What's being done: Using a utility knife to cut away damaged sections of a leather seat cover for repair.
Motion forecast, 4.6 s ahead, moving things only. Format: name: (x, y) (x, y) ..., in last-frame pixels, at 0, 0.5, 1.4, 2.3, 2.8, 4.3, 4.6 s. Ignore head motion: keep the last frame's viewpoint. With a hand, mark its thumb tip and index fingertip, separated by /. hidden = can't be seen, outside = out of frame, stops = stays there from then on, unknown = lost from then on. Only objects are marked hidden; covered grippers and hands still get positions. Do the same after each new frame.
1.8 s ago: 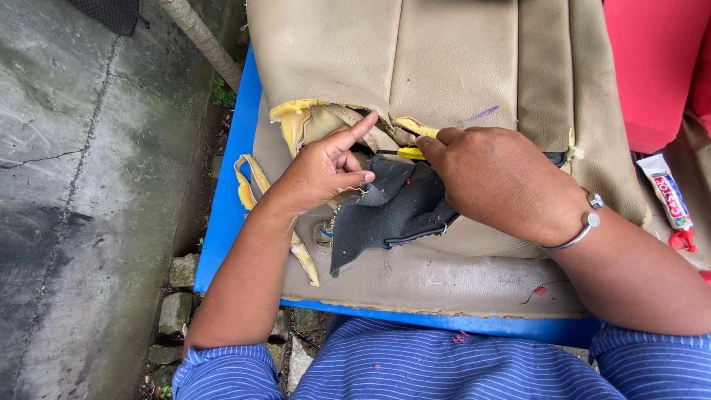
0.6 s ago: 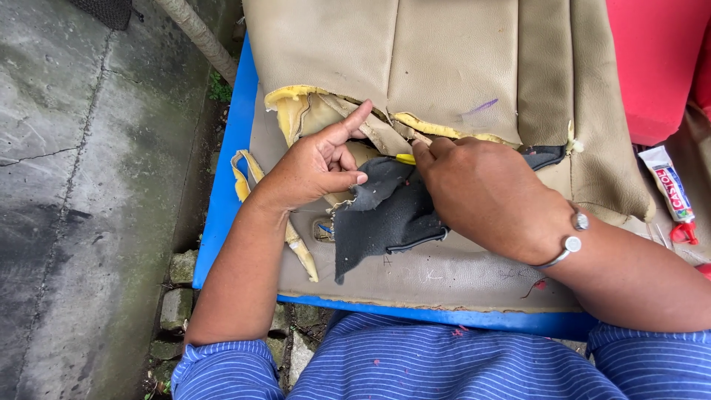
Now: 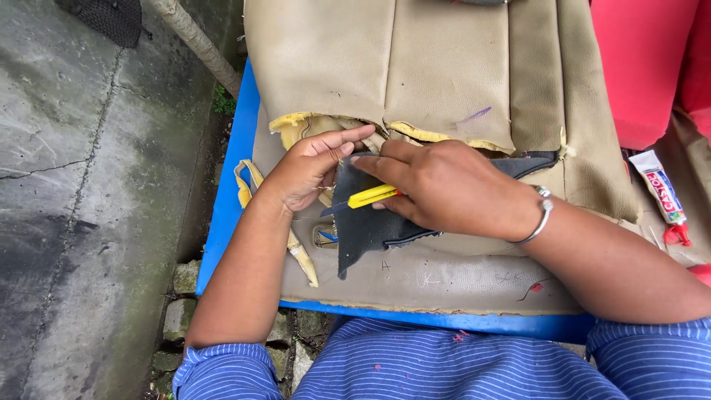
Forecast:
yellow utility knife: (373, 196) (380, 192) (429, 266) (428, 145) (422, 157) (406, 180) (447, 162)
dark grey fabric panel: (380, 220) (389, 225) (406, 217) (429, 211) (426, 217) (417, 233) (430, 229)
left hand: (353, 146)/(371, 132) (359, 123)/(361, 111) (382, 157)/(403, 149) (407, 196)/(400, 143) (406, 201)/(393, 139) (394, 214)/(388, 137) (394, 222)/(384, 133)
right hand: (388, 206)/(357, 160) (376, 204)/(360, 188) (402, 240)/(393, 232) (465, 154)/(423, 130) (449, 154)/(423, 148) (445, 186)/(408, 174) (509, 173)/(452, 152)

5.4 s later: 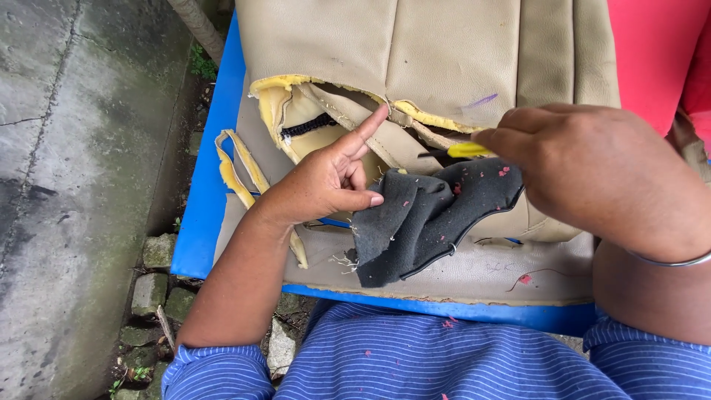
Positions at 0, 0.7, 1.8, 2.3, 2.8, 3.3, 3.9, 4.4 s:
yellow utility knife: (469, 150) (431, 128) (553, 58) (417, 292) (472, 180) (453, 167) (478, 167) (445, 177)
dark grey fabric panel: (428, 217) (405, 191) (463, 65) (455, 225) (426, 243) (423, 245) (426, 245) (417, 249)
beige leather seat cover: (437, 82) (437, 82) (444, 99) (450, 95) (440, 97) stops
left hand: (382, 202)/(386, 109) (377, 155)/(388, 149) (404, 157)/(420, 129) (412, 177)/(417, 151) (423, 201)/(422, 147) (422, 204)/(411, 131) (415, 203)/(395, 118) (416, 205)/(382, 117)
right hand: (544, 159)/(480, 141) (421, 145)/(414, 134) (516, 56)/(520, 33) (417, 273)/(413, 276) (503, 178)/(473, 155) (489, 170)/(450, 150) (520, 168)/(478, 151) (478, 183)/(453, 159)

